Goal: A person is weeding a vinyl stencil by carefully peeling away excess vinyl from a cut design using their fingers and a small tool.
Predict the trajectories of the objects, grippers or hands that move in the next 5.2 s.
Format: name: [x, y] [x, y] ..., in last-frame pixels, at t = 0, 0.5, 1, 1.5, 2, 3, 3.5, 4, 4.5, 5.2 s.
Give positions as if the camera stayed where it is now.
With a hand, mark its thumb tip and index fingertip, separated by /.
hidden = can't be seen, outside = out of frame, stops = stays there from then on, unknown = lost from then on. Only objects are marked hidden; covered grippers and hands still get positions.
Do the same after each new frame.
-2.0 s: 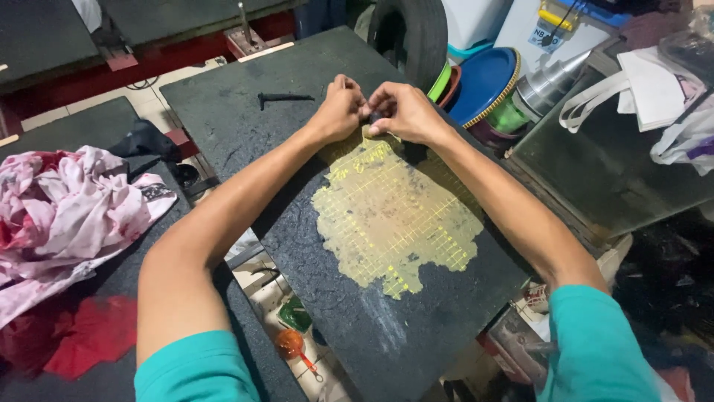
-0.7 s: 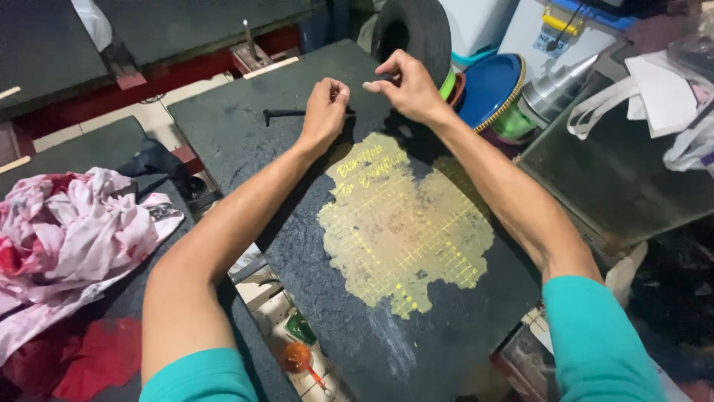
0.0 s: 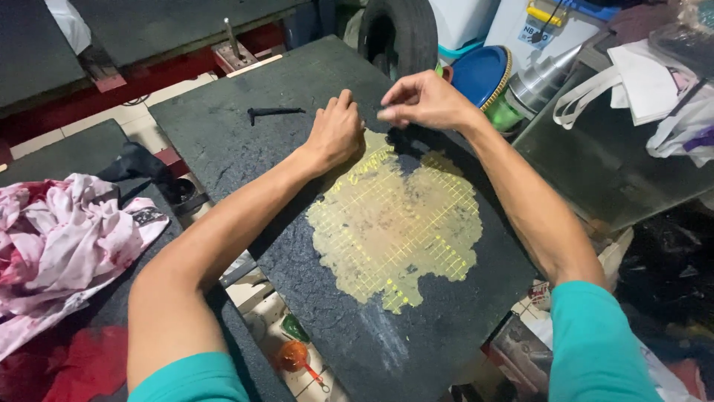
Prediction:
small black ball of peeled vinyl: [390, 107] [395, 133] [402, 135] [404, 138] [400, 144] [402, 146] [399, 152] [401, 158] hidden hidden
left hand: [362, 125]/[352, 118] [363, 122]/[353, 121] [361, 120]/[352, 123] [362, 111]/[351, 115] [362, 113]/[350, 115] [359, 116]/[350, 117] [360, 118]/[352, 116] [357, 119]/[350, 117] [361, 113]/[350, 117] [342, 91]/[344, 104]
right hand: [381, 117]/[384, 111] [370, 146]/[378, 138] [389, 144]/[396, 134] [393, 146]/[400, 136] [399, 161]/[381, 142] [402, 140]/[382, 139] [394, 150]/[384, 148] [403, 141]/[390, 152] [435, 137]/[415, 123] [397, 147]/[401, 151]

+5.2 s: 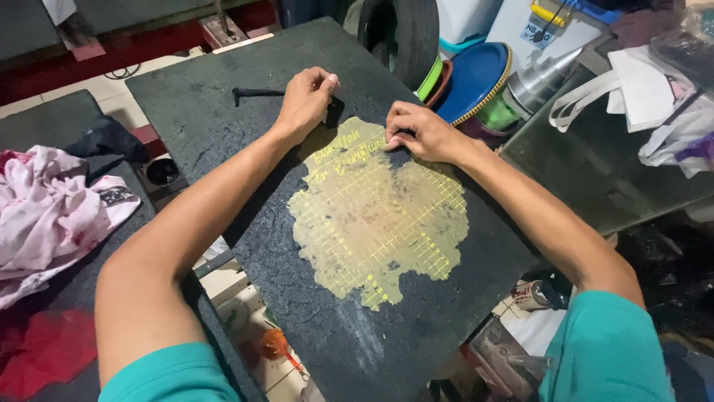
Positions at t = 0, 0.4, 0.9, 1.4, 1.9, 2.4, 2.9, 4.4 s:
small black ball of peeled vinyl: hidden hidden [426, 130] [398, 100] [381, 91] [373, 91] [364, 100] hidden
left hand: [335, 76]/[337, 90] [334, 76]/[334, 90] [351, 91]/[345, 96] [351, 116]/[343, 106] [351, 100]/[342, 100] [348, 116]/[343, 106] [345, 98]/[339, 95] [339, 110]/[342, 108]
right hand: [389, 138]/[392, 143] [391, 136]/[395, 147] [399, 143]/[407, 139] [369, 106]/[384, 105] [363, 92]/[364, 83] [366, 95]/[387, 86] [347, 119]/[344, 98] [364, 81]/[379, 74]

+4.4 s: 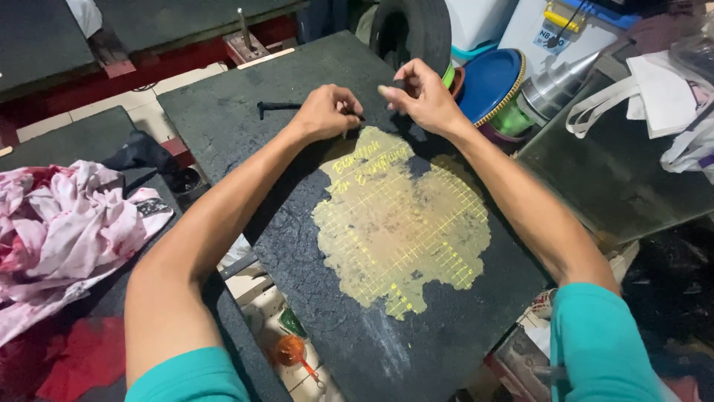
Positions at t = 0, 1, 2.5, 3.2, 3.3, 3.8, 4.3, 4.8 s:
left hand: [357, 120]/[360, 117] [333, 78]/[333, 83] [340, 91]/[341, 93] [370, 119]/[363, 118] [363, 124]/[356, 122] [328, 227]/[339, 205] [350, 209]/[352, 195] [501, 221]/[480, 192]
right hand: [383, 91]/[397, 84] [353, 103]/[358, 116] [368, 112]/[360, 118] [416, 74]/[443, 99] [427, 88]/[441, 114] [470, 150]/[464, 147] [475, 178]/[471, 173] [485, 191]/[494, 178]

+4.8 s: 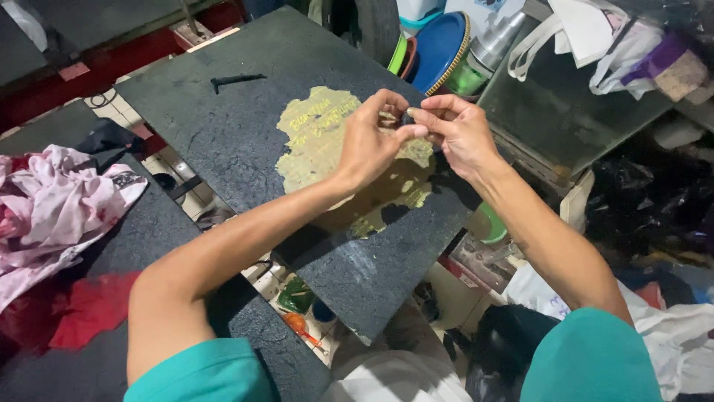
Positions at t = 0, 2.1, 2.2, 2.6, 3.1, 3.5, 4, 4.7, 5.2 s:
small black ball of peeled vinyl: [408, 117] hidden hidden hidden hidden hidden [270, 118] [265, 146] [275, 145]
left hand: [426, 127]/[406, 108] [357, 100]/[352, 106] [349, 90]/[329, 105] [288, 154]/[303, 138] [283, 143]/[283, 145] [270, 140]/[270, 146] [271, 121]/[258, 102] [280, 143]/[255, 129] [217, 89]/[214, 100]

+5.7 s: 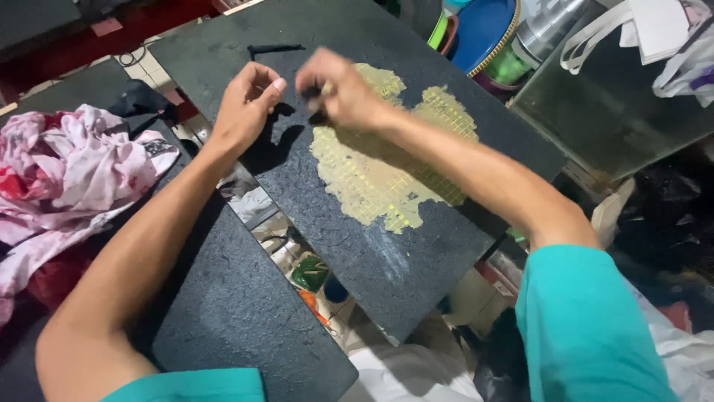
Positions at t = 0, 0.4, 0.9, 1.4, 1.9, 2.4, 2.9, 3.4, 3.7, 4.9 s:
small black ball of peeled vinyl: [314, 92] [328, 62] [346, 123] [352, 165] [357, 176] [368, 188] [348, 194] hidden hidden hidden
left hand: [281, 80]/[277, 86] [333, 139]/[315, 118] [317, 190]/[337, 172] [326, 186]/[320, 186] [334, 188]/[326, 189] [322, 190]/[339, 174] [325, 174]/[321, 183] [318, 188]/[329, 178] [321, 196]/[325, 185] [326, 197]/[326, 192]
right hand: [313, 96]/[302, 89] [325, 75]/[307, 43] [340, 142]/[332, 124] [351, 183]/[342, 160] [353, 186]/[343, 170] [346, 205]/[351, 194] [326, 198]/[334, 192] [329, 191]/[339, 195] [339, 179]/[337, 187] [328, 203]/[334, 199]

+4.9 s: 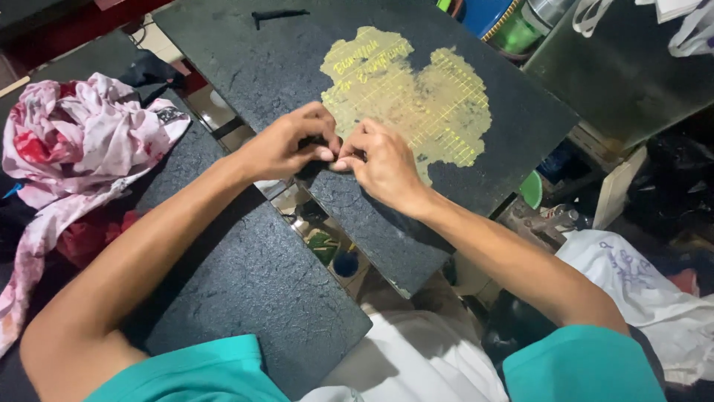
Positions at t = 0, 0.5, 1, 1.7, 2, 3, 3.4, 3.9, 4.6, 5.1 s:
small black ball of peeled vinyl: hidden [403, 87] [398, 109] stops
left hand: [335, 158]/[334, 154] [338, 152]/[335, 159] [339, 156]/[331, 158] [327, 154]/[331, 145] [327, 142]/[329, 150] [337, 165]/[334, 158] [339, 154]/[330, 156] [335, 163]/[339, 150] [337, 159]/[328, 160] [338, 170]/[333, 160]
right hand: [336, 167]/[342, 162] [382, 98]/[393, 74] [335, 177]/[343, 161] [332, 156]/[347, 159] [336, 156]/[345, 159] [345, 149]/[344, 162] [344, 168]/[341, 163] [345, 159]/[349, 165] stops

